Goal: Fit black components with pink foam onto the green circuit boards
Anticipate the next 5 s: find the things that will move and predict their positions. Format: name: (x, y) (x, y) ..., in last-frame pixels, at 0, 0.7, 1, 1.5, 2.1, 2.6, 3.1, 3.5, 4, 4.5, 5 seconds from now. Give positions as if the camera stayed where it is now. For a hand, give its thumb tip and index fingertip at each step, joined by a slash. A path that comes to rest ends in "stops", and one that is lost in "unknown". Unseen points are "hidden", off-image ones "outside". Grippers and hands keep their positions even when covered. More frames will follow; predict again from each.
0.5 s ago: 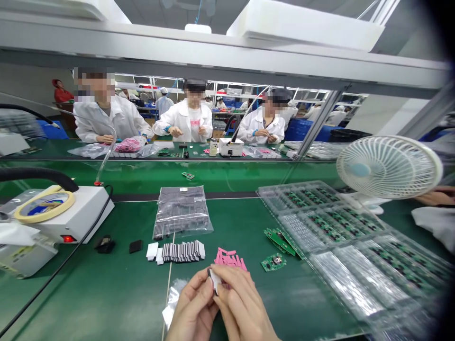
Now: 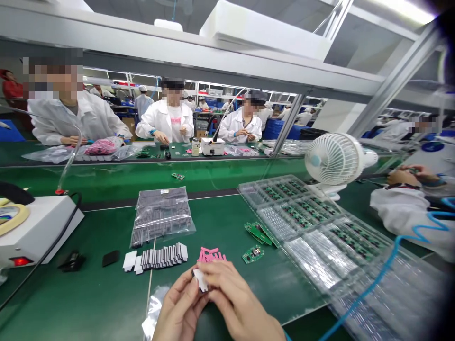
black component with white face and pink foam: (200, 279) (201, 276) (191, 270) (188, 284) hidden hidden hidden hidden (193, 289) (204, 299) (201, 295)
small green circuit board: (253, 254) (256, 248) (207, 282) (202, 289) (198, 300) (200, 306) (200, 300) (194, 293) (199, 291) (203, 305) (200, 301)
left hand: (197, 277)/(199, 266) (198, 275)/(199, 269) (194, 277)/(191, 261) (191, 295)/(187, 269) (195, 305)/(188, 277) (199, 313)/(190, 282) (198, 303)/(189, 278) (191, 297)/(186, 273) (201, 296)/(189, 280) (203, 303)/(206, 298) (200, 302)/(201, 298)
right hand: (213, 286)/(201, 280) (265, 245)/(260, 248) (221, 282)/(218, 284) (210, 291)/(212, 290) (209, 301)/(215, 301) (213, 303)/(219, 305) (209, 291)/(213, 304) (204, 291)/(210, 304) (205, 293)/(207, 287) (212, 304)/(209, 305) (206, 298)/(204, 296)

